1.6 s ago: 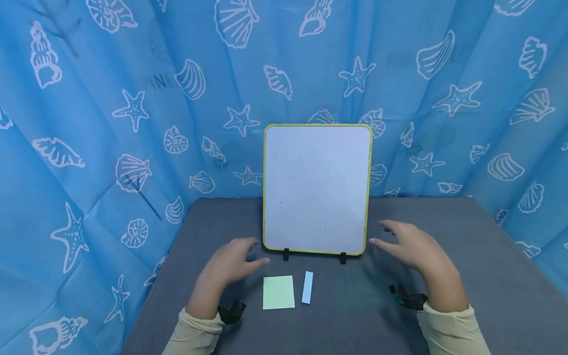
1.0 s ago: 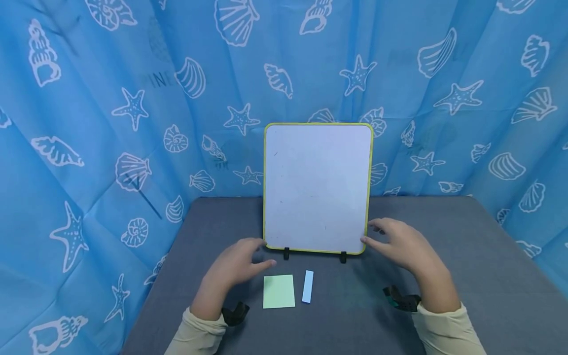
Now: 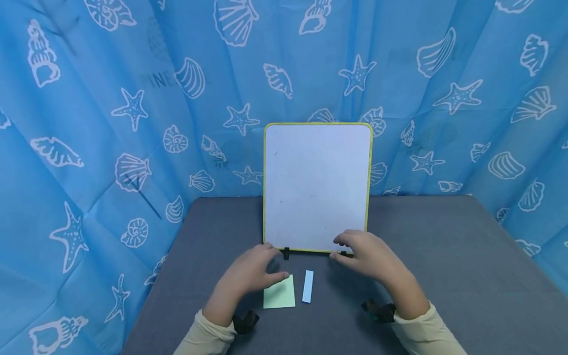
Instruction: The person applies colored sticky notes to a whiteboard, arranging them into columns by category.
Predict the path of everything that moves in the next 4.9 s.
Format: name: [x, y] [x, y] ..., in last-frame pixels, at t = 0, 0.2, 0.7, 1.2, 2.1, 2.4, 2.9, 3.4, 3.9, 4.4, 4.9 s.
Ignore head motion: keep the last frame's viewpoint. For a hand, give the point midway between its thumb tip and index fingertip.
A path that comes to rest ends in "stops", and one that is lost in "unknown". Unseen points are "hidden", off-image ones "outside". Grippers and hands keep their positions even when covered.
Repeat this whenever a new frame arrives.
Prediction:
left hand: [290, 267] [293, 270] [298, 273] [302, 277] [309, 290] [309, 291] [310, 290] [312, 289] [312, 287] stops
right hand: [338, 251] [333, 256] [321, 268] [319, 278] [317, 289] stops

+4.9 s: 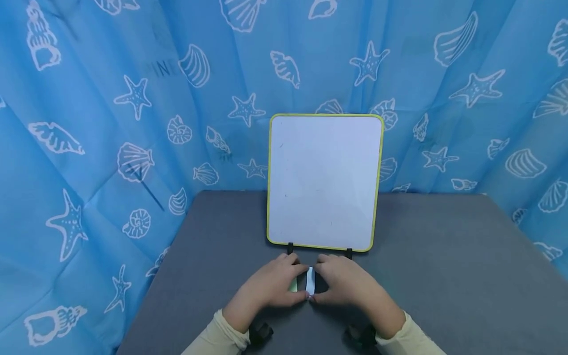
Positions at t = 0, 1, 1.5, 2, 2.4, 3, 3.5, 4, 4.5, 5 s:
light blue sticky note strip: [311, 282] [312, 278] [311, 278] [314, 277] [315, 276] [318, 274] [319, 272] [320, 270] stops
left hand: [316, 282] [318, 278] [317, 280] [316, 280] [316, 290] [316, 303] stops
right hand: [318, 289] [316, 281] [317, 282] [322, 276] [324, 274] [327, 271] [329, 269] [332, 267] stops

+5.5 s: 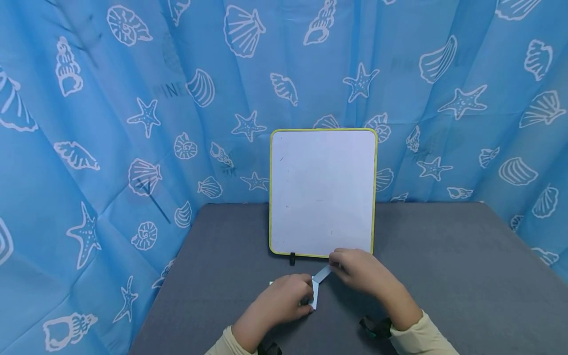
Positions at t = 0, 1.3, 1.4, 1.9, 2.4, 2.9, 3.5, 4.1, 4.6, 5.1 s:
light blue sticky note strip: [324, 273] [326, 270] [325, 270] [329, 265] stops
right hand: [336, 271] [340, 268] [341, 267] [343, 265] stops

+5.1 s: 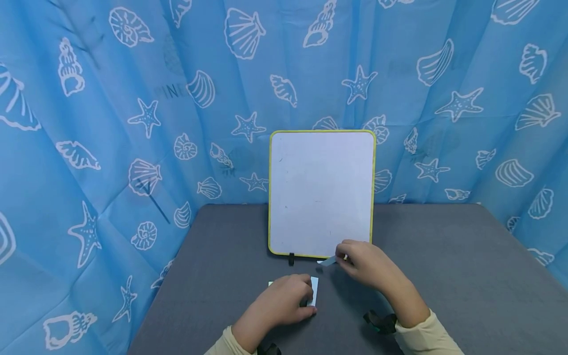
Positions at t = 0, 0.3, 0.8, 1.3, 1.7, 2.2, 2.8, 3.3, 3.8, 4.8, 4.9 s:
light blue sticky note strip: [329, 261] [330, 261] [331, 259] [332, 257] [333, 256] [333, 254] [333, 251] [333, 241] [342, 212] [347, 172] [347, 173]
left hand: [319, 309] [320, 309] [320, 310] [320, 309] [321, 309] [321, 309] [321, 309] [319, 310] [319, 309] [325, 282] [327, 269]
right hand: [343, 262] [343, 261] [345, 260] [345, 260] [346, 258] [347, 257] [346, 254] [347, 245] [357, 215] [362, 177] [363, 177]

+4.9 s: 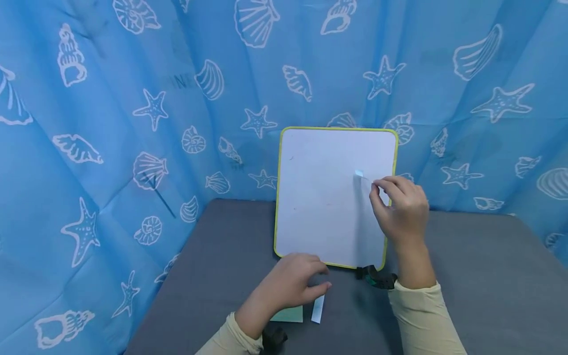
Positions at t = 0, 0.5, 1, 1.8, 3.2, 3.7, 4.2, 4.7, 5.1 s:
light blue sticky note strip: [364, 177] [362, 179] [365, 179] [366, 182] [362, 188] stops
left hand: [336, 281] [354, 195] [359, 181] [359, 186] [359, 197] [359, 197] [360, 198] [360, 202] [345, 226]
right hand: [382, 183] [379, 184] [380, 183] [376, 188] [371, 185] [370, 186] [370, 186] [383, 193] [364, 219]

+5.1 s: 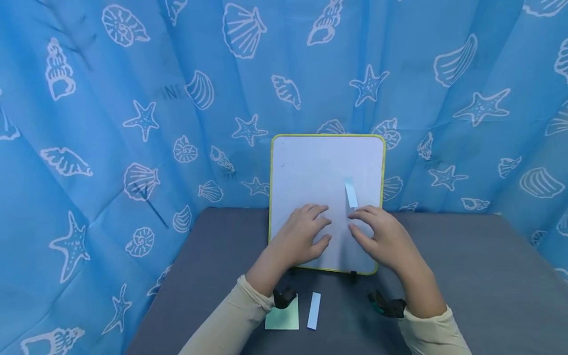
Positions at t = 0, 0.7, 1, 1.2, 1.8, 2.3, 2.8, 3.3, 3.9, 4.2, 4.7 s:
left hand: [336, 230] [325, 271] [323, 283] [324, 290] [317, 306] [318, 313] [321, 314] [321, 313] stops
right hand: [355, 222] [343, 266] [336, 280] [332, 287] [328, 300] [322, 310] stops

